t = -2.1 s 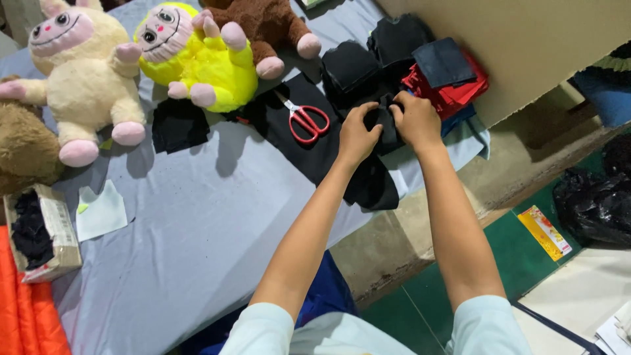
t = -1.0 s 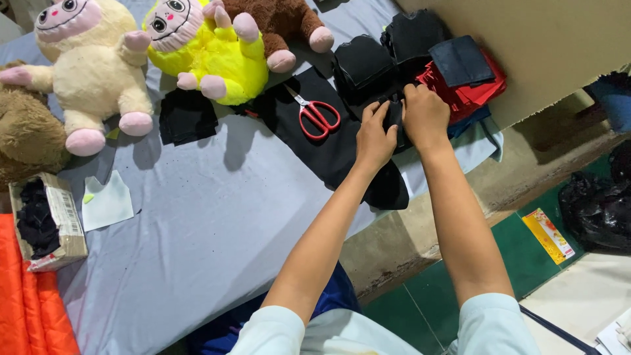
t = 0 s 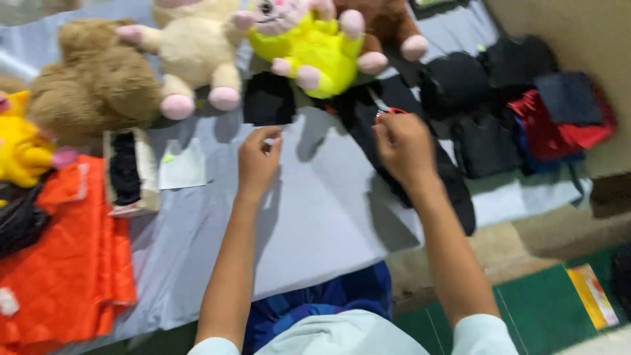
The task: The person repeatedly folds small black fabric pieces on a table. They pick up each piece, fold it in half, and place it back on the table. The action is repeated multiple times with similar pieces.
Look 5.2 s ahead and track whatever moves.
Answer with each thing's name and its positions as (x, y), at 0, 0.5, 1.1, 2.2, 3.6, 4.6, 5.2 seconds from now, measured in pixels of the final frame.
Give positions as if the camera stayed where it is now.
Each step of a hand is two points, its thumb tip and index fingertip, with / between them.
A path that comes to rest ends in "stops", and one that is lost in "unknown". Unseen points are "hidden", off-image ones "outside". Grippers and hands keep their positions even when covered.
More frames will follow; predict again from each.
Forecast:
black vest-shaped fabric piece: hidden hidden (266, 103) (254, 145) (255, 151) (244, 158) (227, 162)
black vest-shaped fabric piece: hidden hidden hidden (241, 146) (237, 185) (232, 184) (235, 160)
left hand: (278, 142)/(280, 130) (246, 145)/(250, 142) (249, 143)/(253, 138) (247, 138)/(252, 125) (252, 148)/(255, 154) (245, 159)/(233, 142) (207, 135)/(221, 117)
right hand: (378, 128)/(377, 123) (292, 125)/(293, 116) (290, 123)/(279, 111) (262, 142)/(263, 139) (281, 136)/(270, 129) (276, 153)/(283, 142) (250, 153)/(253, 150)

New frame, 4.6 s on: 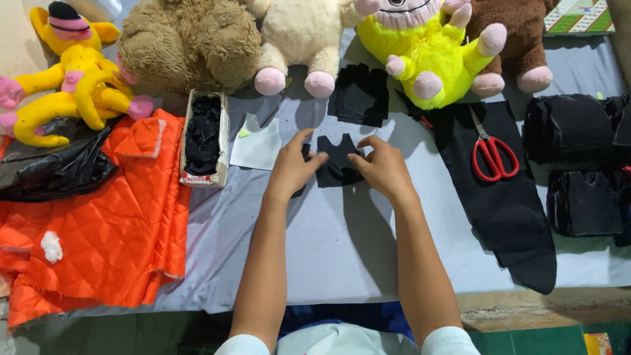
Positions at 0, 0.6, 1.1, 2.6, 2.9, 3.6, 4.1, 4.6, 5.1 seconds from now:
black vest-shaped fabric piece: (301, 177) (317, 156) (330, 150) (385, 141) (387, 141) (350, 165) (337, 169) stops
left hand: (322, 156)/(311, 133) (297, 123)/(314, 107) (318, 130)/(340, 113) (340, 188)/(342, 181) (334, 183)/(342, 180) (346, 143)/(350, 144) (325, 160)/(326, 158) (323, 158)/(317, 150) (325, 153)/(319, 144)
right hand: (355, 158)/(363, 147) (333, 152)/(337, 150) (335, 151)/(337, 150) (393, 119)/(399, 118) (396, 116)/(401, 116) (360, 150)/(354, 142) (357, 164)/(345, 152) (353, 152)/(345, 139) (355, 147)/(350, 130)

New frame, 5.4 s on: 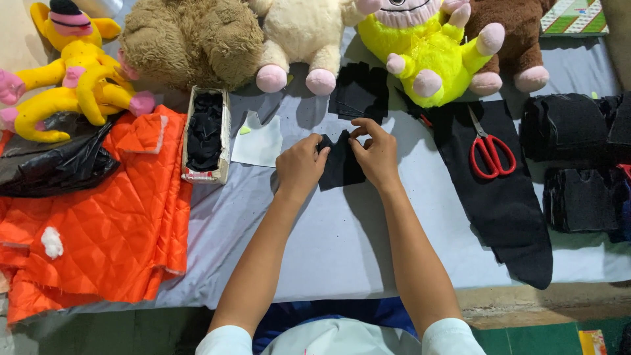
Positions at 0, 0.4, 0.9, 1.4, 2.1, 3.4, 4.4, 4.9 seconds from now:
black vest-shaped fabric piece: hidden hidden hidden hidden (360, 95) (359, 96) (335, 144) (335, 148)
left hand: (326, 150)/(319, 141) (324, 153)/(315, 131) (321, 154)/(320, 132) (322, 153)/(321, 136) (333, 174)/(327, 145) (331, 145)/(352, 145) (321, 135)/(329, 134) (320, 140)/(324, 134)
right hand: (354, 140)/(352, 122) (358, 143)/(357, 131) (367, 151)/(364, 143) (358, 169)/(359, 157) (357, 173)/(357, 157) (377, 109)/(374, 106) (337, 154)/(343, 150) (347, 138)/(349, 141)

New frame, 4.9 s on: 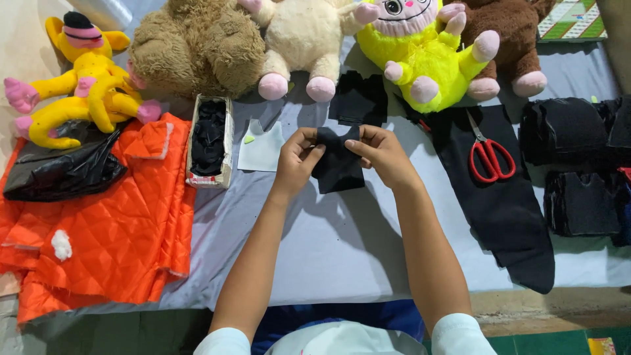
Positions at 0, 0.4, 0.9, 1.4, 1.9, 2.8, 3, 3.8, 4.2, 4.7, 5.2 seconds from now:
black vest-shaped fabric piece: (336, 153) (339, 171) (340, 166) (341, 166) (341, 165) (336, 169) stops
left hand: (322, 145)/(326, 140) (324, 168)/(324, 168) (325, 160)/(318, 157) (323, 157)/(318, 156) (323, 156)/(319, 152) (320, 154)/(317, 152) (320, 153)/(318, 152) (327, 151)/(319, 140) (324, 148)/(322, 145) (326, 147)/(325, 147) (337, 155)/(341, 146)
right hand: (348, 144)/(350, 147) (355, 169)/(355, 169) (353, 157)/(357, 152) (353, 152)/(356, 151) (353, 152)/(356, 152) (352, 152)/(355, 151) (353, 152)/(356, 151) (354, 141)/(357, 132) (367, 116)/(366, 113) (363, 121)/(364, 117) (367, 115)/(366, 116)

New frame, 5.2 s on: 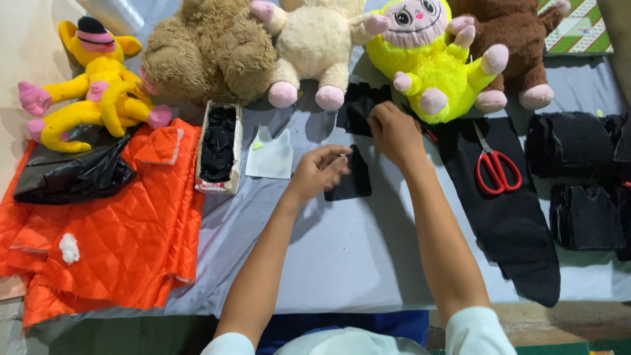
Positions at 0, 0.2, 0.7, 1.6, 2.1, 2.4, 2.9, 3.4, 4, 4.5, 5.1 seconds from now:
black vest-shaped fabric piece: (365, 111) (339, 160) (346, 157) (343, 169) stops
left hand: (344, 160)/(348, 151) (321, 136)/(350, 149) (342, 155)/(350, 140) (330, 170)/(327, 161) (327, 159)/(324, 153) (328, 158)/(325, 150) (331, 161)/(324, 147) (328, 178)/(320, 144) (334, 177)/(330, 147) (338, 158)/(331, 159) (331, 149)/(328, 159)
right hand: (374, 120)/(374, 122) (351, 169)/(348, 165) (355, 156)/(352, 156) (356, 167)/(355, 163) (360, 160)/(359, 157) (360, 157)/(359, 154) (360, 158)/(358, 147) (362, 168)/(361, 148) (359, 161)/(364, 139) (371, 129)/(370, 118) (371, 124)/(371, 123)

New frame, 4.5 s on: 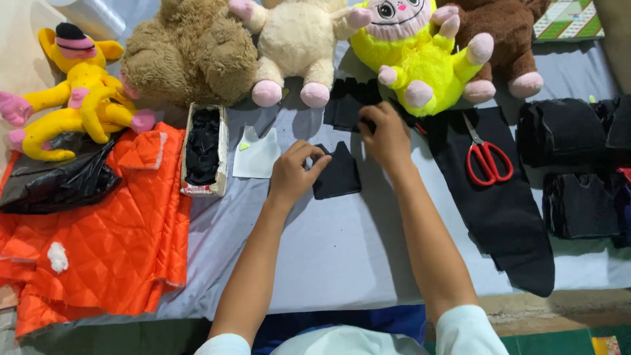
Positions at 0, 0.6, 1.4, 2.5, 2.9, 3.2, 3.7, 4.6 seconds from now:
black vest-shaped fabric piece: (352, 104) (352, 104) (353, 107) (338, 162) (339, 165) (339, 174) (335, 169) (330, 165)
left hand: (328, 158)/(322, 159) (322, 149)/(319, 160) (323, 147)/(321, 157) (330, 154)/(335, 152) (327, 154)/(332, 154) (325, 165)/(326, 164) (320, 153)/(315, 151) (331, 152)/(345, 151)
right hand: (362, 128)/(360, 117) (362, 122)/(362, 122) (357, 118)/(360, 121) (352, 143)/(350, 146) (347, 147)/(350, 153) (350, 160)/(353, 160) (347, 155)/(349, 148) (330, 162)/(325, 157)

